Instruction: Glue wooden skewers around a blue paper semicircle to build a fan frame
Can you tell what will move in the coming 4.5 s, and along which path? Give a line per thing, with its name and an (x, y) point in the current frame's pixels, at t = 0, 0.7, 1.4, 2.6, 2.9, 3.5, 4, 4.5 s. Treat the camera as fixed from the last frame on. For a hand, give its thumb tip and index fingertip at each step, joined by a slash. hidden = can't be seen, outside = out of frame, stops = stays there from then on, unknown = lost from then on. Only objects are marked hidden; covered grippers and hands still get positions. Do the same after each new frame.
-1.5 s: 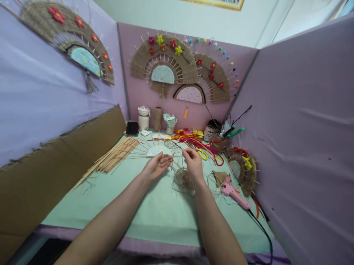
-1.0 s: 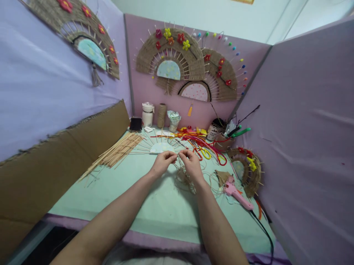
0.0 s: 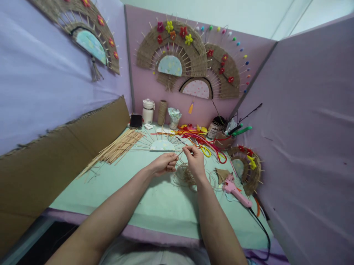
blue paper semicircle with skewer spokes: (162, 146) (162, 146) (162, 146) (163, 146) (164, 145) (169, 135) (175, 121) (173, 123)
tangled length of jute twine: (184, 175) (182, 173) (179, 173) (180, 173) (181, 173) (187, 173) (188, 173) (188, 169)
left hand: (180, 154)/(177, 161) (154, 148)/(156, 150) (149, 151)/(152, 152) (151, 150)/(153, 151) (152, 148)/(153, 149) (154, 133)/(154, 135) (154, 110)/(153, 112) (155, 118)/(151, 121)
right hand: (184, 148)/(183, 150) (172, 146)/(174, 142) (173, 150)/(171, 151) unknown

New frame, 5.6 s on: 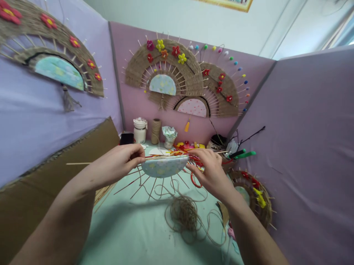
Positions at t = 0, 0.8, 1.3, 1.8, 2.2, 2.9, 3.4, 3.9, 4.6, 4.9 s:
blue paper semicircle with skewer spokes: (165, 166) hidden hidden (159, 158) (154, 159) (150, 171) (150, 172) (151, 171) (154, 170) (156, 169)
pink hot glue gun: (232, 233) (238, 226) (243, 228) (268, 210) (194, 171) (180, 171) (181, 169) (181, 169) (190, 168) (194, 167)
tangled length of jute twine: (184, 213) hidden hidden (179, 206) (167, 204) (161, 203) (160, 203) (160, 203) (164, 202) (166, 201)
right hand: (187, 163)/(187, 154) (244, 216)/(243, 213) (246, 235)/(245, 229) (267, 218)/(257, 211) (197, 176)/(187, 186) (182, 174)/(178, 190) (183, 172)/(179, 189) (183, 172)/(182, 192) (191, 170)/(189, 189) (197, 169)/(196, 189)

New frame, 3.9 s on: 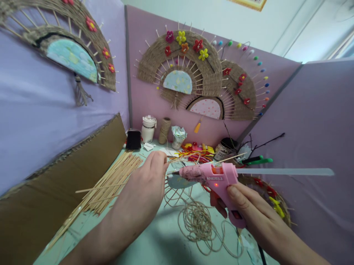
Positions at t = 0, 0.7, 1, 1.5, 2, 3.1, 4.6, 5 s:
blue paper semicircle with skewer spokes: (179, 180) (183, 179) (184, 178) (185, 177) (187, 174) stops
pink hot glue gun: (218, 181) (228, 180) (234, 179) (238, 177) (246, 175) (258, 171) (258, 174) (255, 173)
tangled length of jute twine: (196, 222) (201, 220) (202, 218) (203, 217) (204, 216) (205, 216) (203, 216) (202, 216)
right hand: (223, 186)/(216, 206) (231, 183)/(224, 203) (238, 182)/(231, 203) (242, 182)/(233, 203) (249, 179)/(245, 201) (261, 176)/(255, 197) (263, 180)/(257, 199) (258, 180)/(253, 200)

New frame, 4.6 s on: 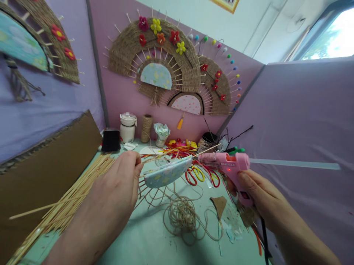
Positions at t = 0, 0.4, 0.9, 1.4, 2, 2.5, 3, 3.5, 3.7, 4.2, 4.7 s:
pink hot glue gun: (230, 166) (228, 165) (225, 167) (217, 169) (213, 169) (221, 166) (225, 166) (219, 169) (223, 169) (231, 167) (232, 206)
right hand: (235, 171)/(231, 189) (231, 171)/(228, 190) (230, 172)/(225, 189) (222, 172)/(212, 186) (219, 173)/(210, 189) (226, 170)/(219, 185) (230, 170)/(222, 186) (224, 173)/(221, 192) (227, 173)/(224, 191) (235, 174)/(231, 189) (233, 212)/(234, 206)

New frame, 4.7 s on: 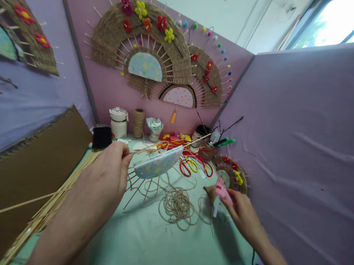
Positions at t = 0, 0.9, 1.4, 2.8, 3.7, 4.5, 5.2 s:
pink hot glue gun: (222, 192) (218, 206) stops
left hand: (130, 157)/(126, 162) (130, 155)/(128, 162) (131, 156)/(128, 162) (142, 160)/(143, 163) (139, 161)/(143, 161) (138, 163)/(148, 162) (140, 163)/(148, 161)
right hand: (223, 197)/(224, 192) (169, 142)/(165, 139) (178, 141)/(176, 141) (186, 145)/(184, 148) (186, 146)/(187, 150) (188, 153)/(183, 146) (186, 152)/(187, 152)

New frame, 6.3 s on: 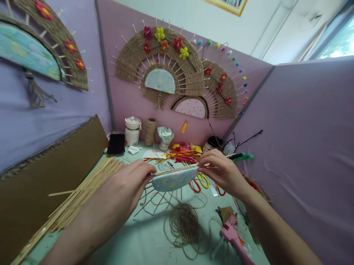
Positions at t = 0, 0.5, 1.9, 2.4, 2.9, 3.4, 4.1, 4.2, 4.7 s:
blue paper semicircle with skewer spokes: (174, 179) (176, 177) (171, 180) (168, 181) stops
right hand: (199, 168)/(199, 168) (198, 170)/(202, 154) (180, 177)/(175, 167) (174, 179)/(168, 171) (171, 180)/(164, 172) (169, 180)/(163, 172) (170, 180)/(164, 170) (170, 181)/(163, 170) (170, 183)/(165, 171)

